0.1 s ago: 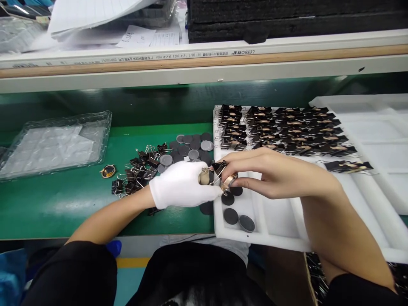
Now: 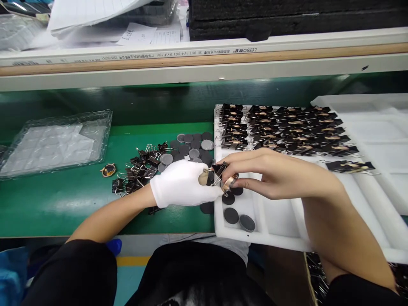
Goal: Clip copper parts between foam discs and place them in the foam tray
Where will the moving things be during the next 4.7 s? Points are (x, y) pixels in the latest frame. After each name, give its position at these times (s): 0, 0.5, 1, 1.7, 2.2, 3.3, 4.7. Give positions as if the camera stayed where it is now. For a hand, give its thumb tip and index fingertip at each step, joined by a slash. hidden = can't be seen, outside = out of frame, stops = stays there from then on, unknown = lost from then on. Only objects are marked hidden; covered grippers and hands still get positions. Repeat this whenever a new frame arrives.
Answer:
copper ring part with foam disc: (229, 182) (239, 171) (244, 148) (238, 174) (234, 179) (208, 156) (233, 133)
black binder clip: (219, 171) (219, 169) (221, 165) (228, 182) (226, 184) (223, 146) (247, 121)
left hand: (222, 190)/(199, 185) (220, 185)/(193, 183) (224, 180)/(197, 181) (228, 197)/(209, 195) (227, 199)/(203, 198) (204, 147)/(198, 150) (214, 167)/(188, 175)
right hand: (231, 183)/(226, 191) (241, 176)/(234, 177) (241, 157)/(240, 147) (237, 176)/(230, 179) (237, 180)/(228, 185) (210, 161)/(206, 150) (229, 134)/(238, 133)

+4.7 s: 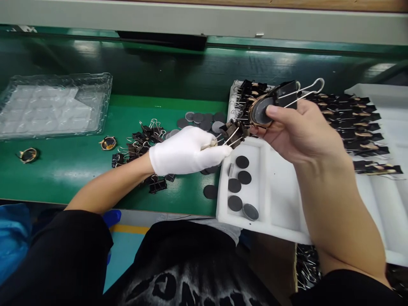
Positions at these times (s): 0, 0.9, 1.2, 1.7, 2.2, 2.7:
copper ring part with foam disc: (261, 110) (253, 134) (252, 127) (252, 143) (230, 133) (219, 145)
black binder clip: (286, 94) (270, 121) (274, 115) (278, 150) (245, 138) (234, 151)
black binder clip: (233, 133) (241, 147) (237, 141) (234, 141) (217, 130) (208, 141)
left hand: (230, 150)/(199, 156) (237, 165)/(209, 170) (235, 159)/(207, 167) (229, 113)/(216, 160) (215, 103)/(202, 133) (205, 119)/(199, 119)
right hand: (257, 110)/(266, 111) (245, 148)/(248, 133) (249, 136)/(249, 126) (252, 154)/(255, 148) (227, 137)/(225, 131) (218, 151)/(216, 147)

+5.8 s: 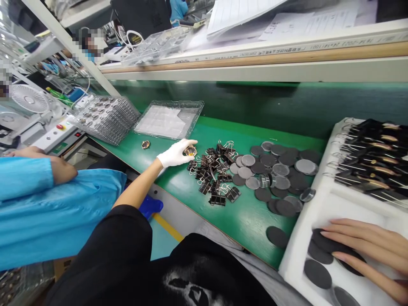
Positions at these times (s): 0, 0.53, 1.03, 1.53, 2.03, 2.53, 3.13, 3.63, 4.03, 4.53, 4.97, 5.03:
copper ring part: (190, 151) (232, 149) (256, 117) (222, 121) (221, 137) (221, 125) (223, 124) (231, 133) (232, 133) (233, 133) (231, 128) (233, 131)
dark foam disc: hidden (317, 202) (261, 115) (228, 123) (229, 140) (227, 127) (228, 127) (234, 136) (234, 135) (236, 135) (233, 130) (234, 133)
black binder clip: hidden hidden hidden (232, 148) (246, 134) (242, 135) (247, 138) (247, 136) (247, 136) (245, 136) (237, 128) (239, 130)
left hand: (192, 158)/(197, 143) (232, 143)/(235, 144) (266, 116)/(269, 115) (230, 122)/(234, 120) (235, 135)/(234, 141) (230, 120)/(232, 124) (230, 123)/(233, 127) (236, 131)/(236, 133) (237, 129)/(233, 134) (237, 128)/(234, 135) (237, 126)/(233, 128) (239, 129)/(233, 130)

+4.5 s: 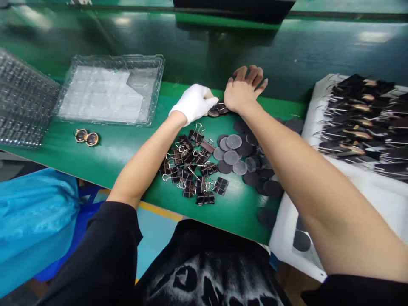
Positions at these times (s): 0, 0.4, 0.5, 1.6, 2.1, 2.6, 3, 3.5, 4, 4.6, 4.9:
copper ring part: (214, 110) (209, 102) (212, 107) hidden (229, 120) (206, 110) (203, 111) (205, 108) (206, 115) (212, 116) (213, 116)
dark foam disc: (214, 110) (210, 104) (212, 108) hidden (229, 119) (206, 109) (203, 110) (204, 107) (206, 114) (212, 115) (212, 115)
black binder clip: (222, 109) (215, 100) (217, 102) hidden (222, 122) (200, 111) (197, 111) (199, 110) (200, 115) (205, 117) (206, 117)
black binder clip: hidden hidden hidden (200, 123) (254, 83) (229, 100) (219, 107) (220, 114) (222, 117) (224, 113) (225, 113)
left hand: (214, 100)/(211, 109) (214, 97)/(209, 100) (217, 102)/(209, 104) (212, 108)/(190, 121) (234, 109)/(209, 130) (193, 111)/(180, 115) (191, 111)/(182, 115) (197, 108)/(184, 116) (197, 112)/(190, 121) (202, 113)/(196, 125) (203, 112)/(197, 124)
right hand: (230, 81)/(233, 75) (229, 79)/(229, 91) (222, 89)/(222, 99) (204, 113)/(212, 125) (257, 71)/(270, 82) unknown

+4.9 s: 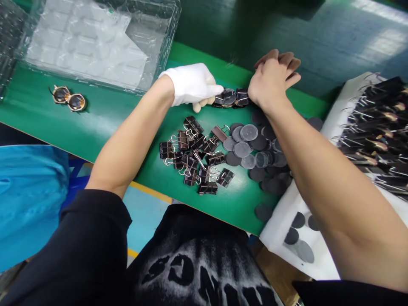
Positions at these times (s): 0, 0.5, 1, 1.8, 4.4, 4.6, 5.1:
copper ring part: (229, 98) (231, 98) (236, 94) outside hidden hidden hidden
dark foam disc: (229, 97) (231, 97) (237, 91) outside hidden hidden hidden
black binder clip: (220, 98) (223, 98) (226, 95) outside hidden hidden hidden
black binder clip: (242, 98) (243, 96) (252, 94) outside hidden hidden hidden
copper ring part: (76, 102) (76, 102) (76, 102) (76, 102) hidden hidden (227, 90)
dark foam disc: (316, 202) (316, 202) (316, 202) (316, 202) (322, 206) (330, 209) (272, 100)
left hand: (220, 91)/(208, 105) (223, 93)/(212, 105) (232, 86)/(212, 96) outside/(383, 212) (175, 123)/(183, 111) (188, 111)/(201, 97) (231, 104)/(231, 87)

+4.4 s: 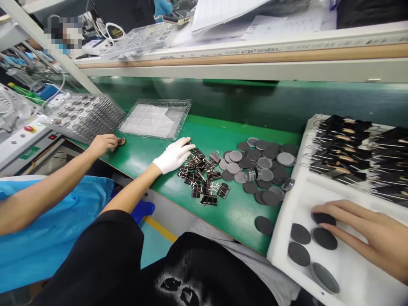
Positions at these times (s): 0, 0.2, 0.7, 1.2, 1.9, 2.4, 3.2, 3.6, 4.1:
dark foam disc: (324, 218) (329, 220) (242, 134) (221, 133) (218, 131) (217, 131) (218, 137) (222, 137) (222, 137)
black binder clip: hidden hidden hidden hidden (220, 146) (227, 137) (232, 140) stops
left hand: (188, 153)/(194, 146) (196, 146)/(205, 138) (224, 140)/(225, 131) (223, 143)/(224, 133) (219, 135)/(221, 126) (218, 138)/(221, 126) (218, 143)/(224, 123) (223, 143)/(229, 122) (224, 145)/(230, 122)
right hand: (321, 224)/(311, 214) (321, 224)/(312, 212) (239, 130)/(245, 129) (227, 140)/(219, 143) (223, 139)/(225, 143) (227, 132)/(231, 136) (233, 115)/(234, 115) stops

